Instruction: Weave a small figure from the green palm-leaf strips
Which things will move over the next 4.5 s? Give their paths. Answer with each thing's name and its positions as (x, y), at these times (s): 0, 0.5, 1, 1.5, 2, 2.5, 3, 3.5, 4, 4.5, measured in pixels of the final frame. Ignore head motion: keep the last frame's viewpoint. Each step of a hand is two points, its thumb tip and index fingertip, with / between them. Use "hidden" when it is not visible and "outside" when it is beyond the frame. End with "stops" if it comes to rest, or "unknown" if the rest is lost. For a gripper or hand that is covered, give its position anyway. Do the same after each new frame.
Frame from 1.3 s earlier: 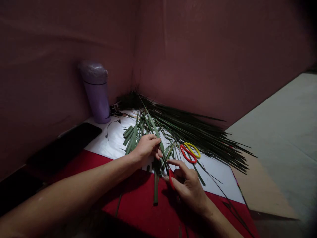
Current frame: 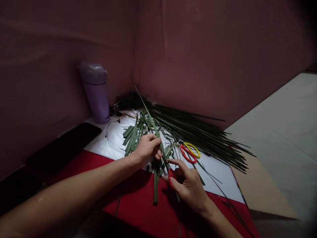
long green palm leaf: (158, 137) (157, 136) (158, 140) (161, 146) (162, 150) stops
small red cutter: (170, 177) (171, 178) (177, 180) (176, 177) (174, 177) (173, 177) (172, 176) hidden hidden hidden

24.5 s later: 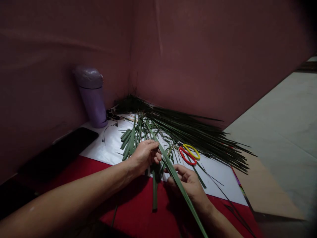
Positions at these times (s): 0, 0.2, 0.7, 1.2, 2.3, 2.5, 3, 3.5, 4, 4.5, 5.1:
long green palm leaf: (170, 166) (169, 166) (168, 166) (168, 166) (168, 166) (167, 167) (164, 169) stops
right hand: (167, 179)/(168, 174) (166, 180)/(168, 175) (165, 182)/(165, 175) (165, 181)/(166, 175) (165, 180)/(165, 176) (165, 181)/(165, 177) (162, 185)/(162, 178) (162, 185)/(162, 179) (162, 184)/(161, 178) stops

